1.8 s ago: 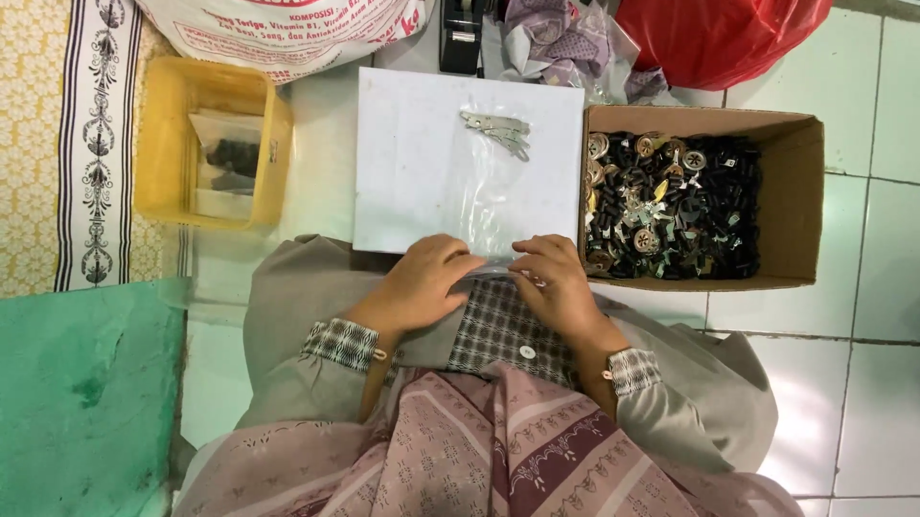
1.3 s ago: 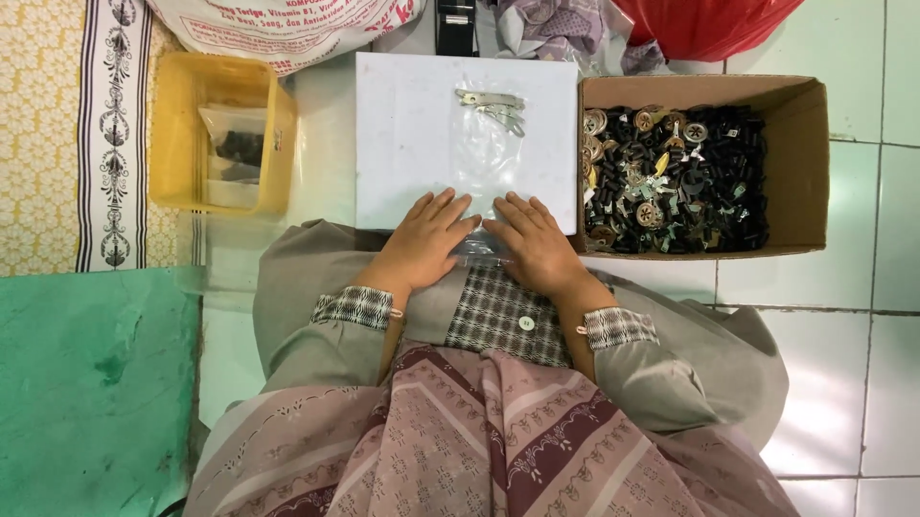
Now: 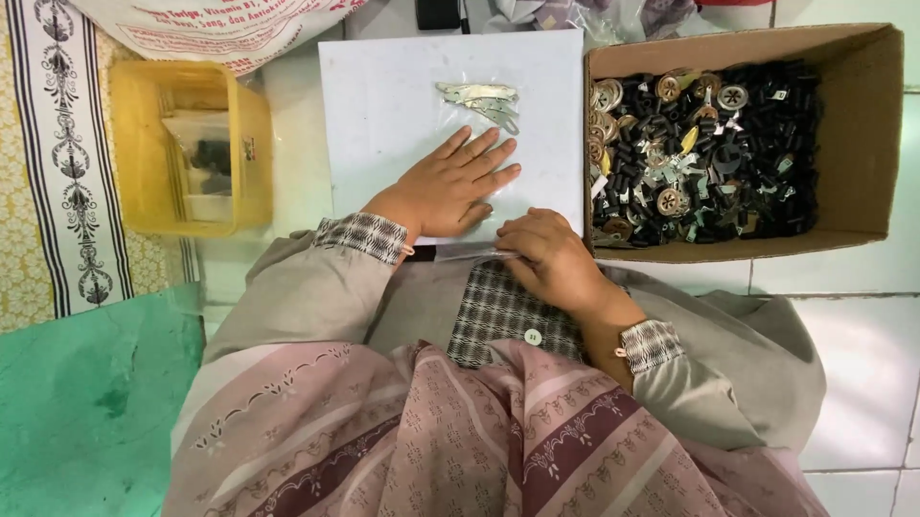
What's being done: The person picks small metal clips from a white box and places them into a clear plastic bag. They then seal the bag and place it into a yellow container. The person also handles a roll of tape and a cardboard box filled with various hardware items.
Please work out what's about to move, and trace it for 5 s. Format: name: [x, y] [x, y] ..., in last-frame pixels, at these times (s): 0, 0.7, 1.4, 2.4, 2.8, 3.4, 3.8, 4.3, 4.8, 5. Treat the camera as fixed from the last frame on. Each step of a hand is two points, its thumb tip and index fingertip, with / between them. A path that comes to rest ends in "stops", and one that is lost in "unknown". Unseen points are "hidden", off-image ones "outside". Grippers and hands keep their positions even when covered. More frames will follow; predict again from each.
clear plastic bag with metal clips: [476, 151] [466, 170] [469, 158] [468, 170] [469, 170] [470, 171] [469, 169] [469, 160] stops
left hand: [490, 208]/[520, 170] [451, 262]/[454, 233] [445, 199]/[443, 195] [448, 249]/[455, 233] [458, 238]/[453, 244] [450, 241]/[454, 243] [445, 226]/[452, 221] [441, 217]/[448, 209] [463, 234]/[462, 220] [461, 230]/[458, 223]
right hand: [501, 255]/[497, 245] [500, 239]/[496, 228] [500, 205]/[508, 207] [497, 241]/[508, 247] [500, 241]/[513, 240] [493, 240]/[495, 238] [502, 230]/[500, 222] [499, 213]/[501, 205] [494, 213]/[492, 208] [482, 231]/[486, 216]

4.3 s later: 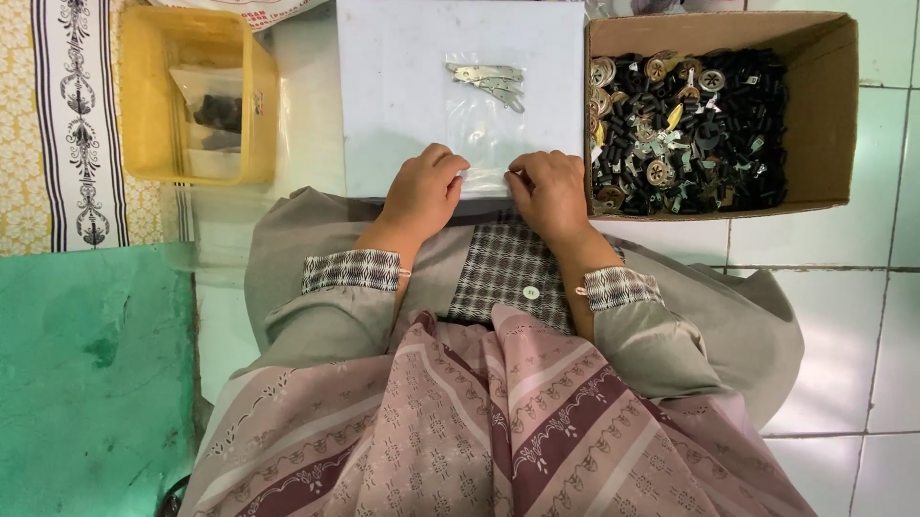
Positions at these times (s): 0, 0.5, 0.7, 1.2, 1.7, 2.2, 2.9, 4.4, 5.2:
clear plastic bag with metal clips: [484, 121] [483, 117] [484, 116] [484, 124] [481, 122] [482, 119] [482, 128] [487, 141] [487, 144]
left hand: [455, 176]/[462, 168] [474, 196]/[474, 181] [473, 190]/[470, 184] [473, 189]/[473, 184] [464, 175]/[473, 159] [473, 179]/[470, 174] [470, 173]/[473, 163] [465, 163]/[476, 153] [485, 170]/[486, 165]
right hand: [510, 175]/[513, 166] [507, 172]/[506, 166] [495, 189]/[499, 175] [507, 183]/[504, 177] [509, 167]/[516, 153] [506, 169]/[503, 160] [513, 171]/[509, 150] [512, 161]/[508, 149] [512, 160]/[519, 140]

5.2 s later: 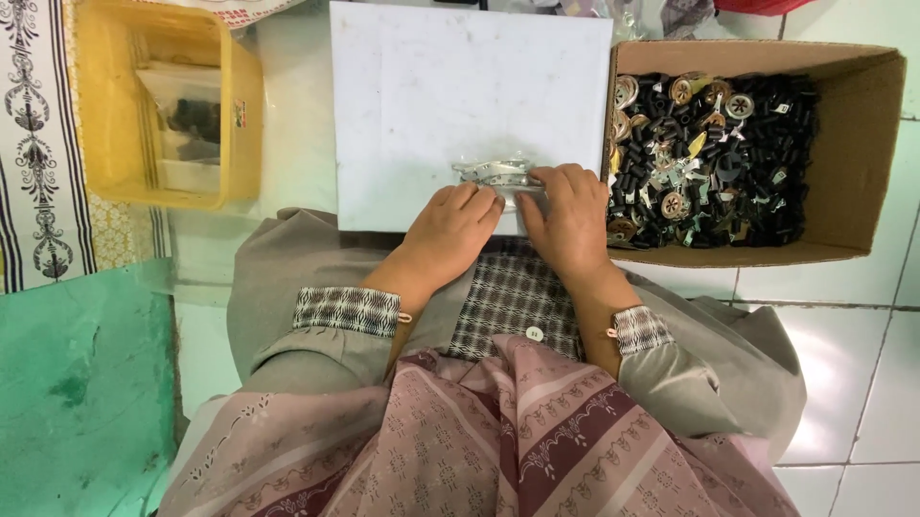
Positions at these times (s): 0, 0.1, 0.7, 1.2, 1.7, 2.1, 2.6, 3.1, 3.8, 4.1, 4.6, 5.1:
clear plastic bag with metal clips: [497, 180] [496, 177] [492, 165] [484, 165] [485, 166] [484, 163] [484, 164] [485, 164] [477, 164] [491, 169] [480, 160] [482, 157]
piece of clear tape: hidden hidden hidden hidden hidden outside outside outside [488, 8] outside [518, 151] [502, 157]
left hand: [495, 209]/[496, 205] [494, 205]/[494, 204] [486, 186]/[482, 200] [466, 189]/[468, 205] [468, 189]/[471, 205] [470, 185]/[472, 203] [480, 180]/[483, 189] [483, 188]/[486, 197] [486, 189]/[484, 197] [478, 196]/[484, 204] [488, 188]/[488, 194] [491, 199]/[491, 194]
right hand: [523, 196]/[533, 176] [525, 196]/[532, 177] [525, 50]/[524, 44] outside outside outside outside outside [482, 2]/[495, 9] outside [532, 152]/[529, 145] [516, 160]/[514, 161]

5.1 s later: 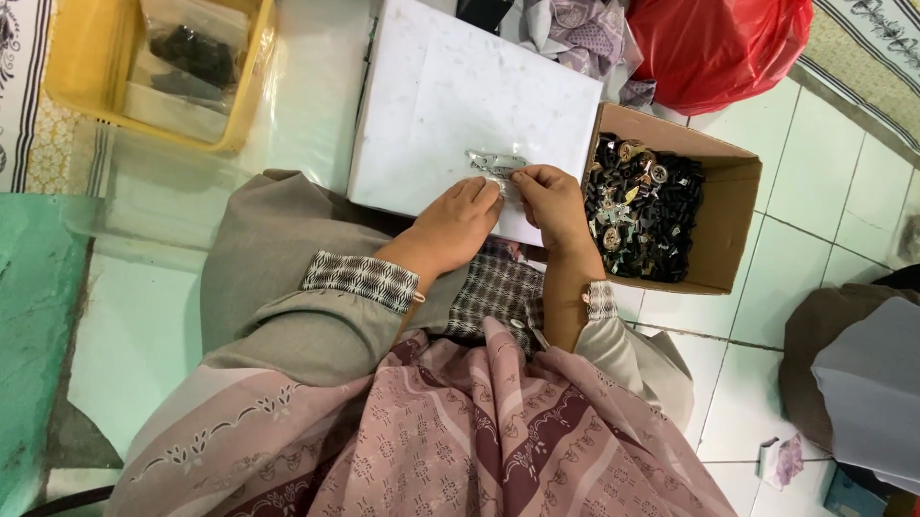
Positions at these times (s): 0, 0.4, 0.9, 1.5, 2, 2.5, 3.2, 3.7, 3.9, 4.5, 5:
left hand: [498, 205]/[495, 202] [495, 208]/[491, 205] [497, 208]/[494, 203] [493, 210]/[491, 205] [496, 206]/[500, 196] [500, 212]/[497, 197] [499, 211]/[497, 195] [493, 213]/[496, 190] [488, 215]/[494, 190] [481, 209]/[488, 191] [473, 197]/[472, 197]
right hand: [516, 178]/[512, 179] [512, 181]/[510, 183] [507, 183]/[508, 177] [505, 187]/[514, 176] [506, 184]/[528, 175] [510, 174]/[528, 176] [529, 173]/[530, 175] [527, 212]/[510, 177] [527, 212]/[512, 170] [529, 212]/[516, 185] [506, 214]/[513, 197]

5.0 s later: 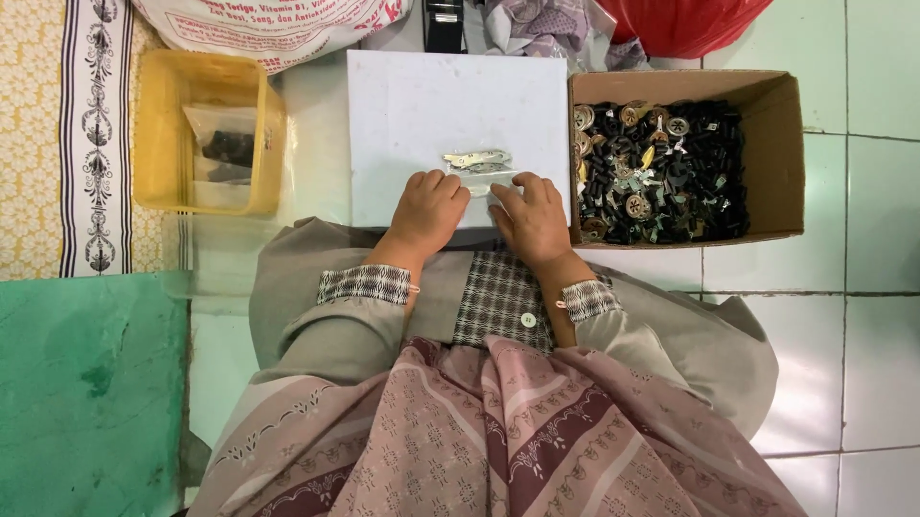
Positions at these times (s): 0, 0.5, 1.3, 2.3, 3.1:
clear plastic bag with metal clips: [479, 171] [477, 172] [401, 219] [185, 190] [202, 197]
left hand: [461, 197]/[459, 198] [470, 186]/[467, 193] [359, 216]/[359, 193] [186, 223]/[177, 230] [187, 223]/[183, 225]
right hand: [496, 205]/[497, 187] [497, 188]/[496, 188] [428, 212]/[428, 207] [203, 180]/[183, 166] [219, 214]/[212, 202]

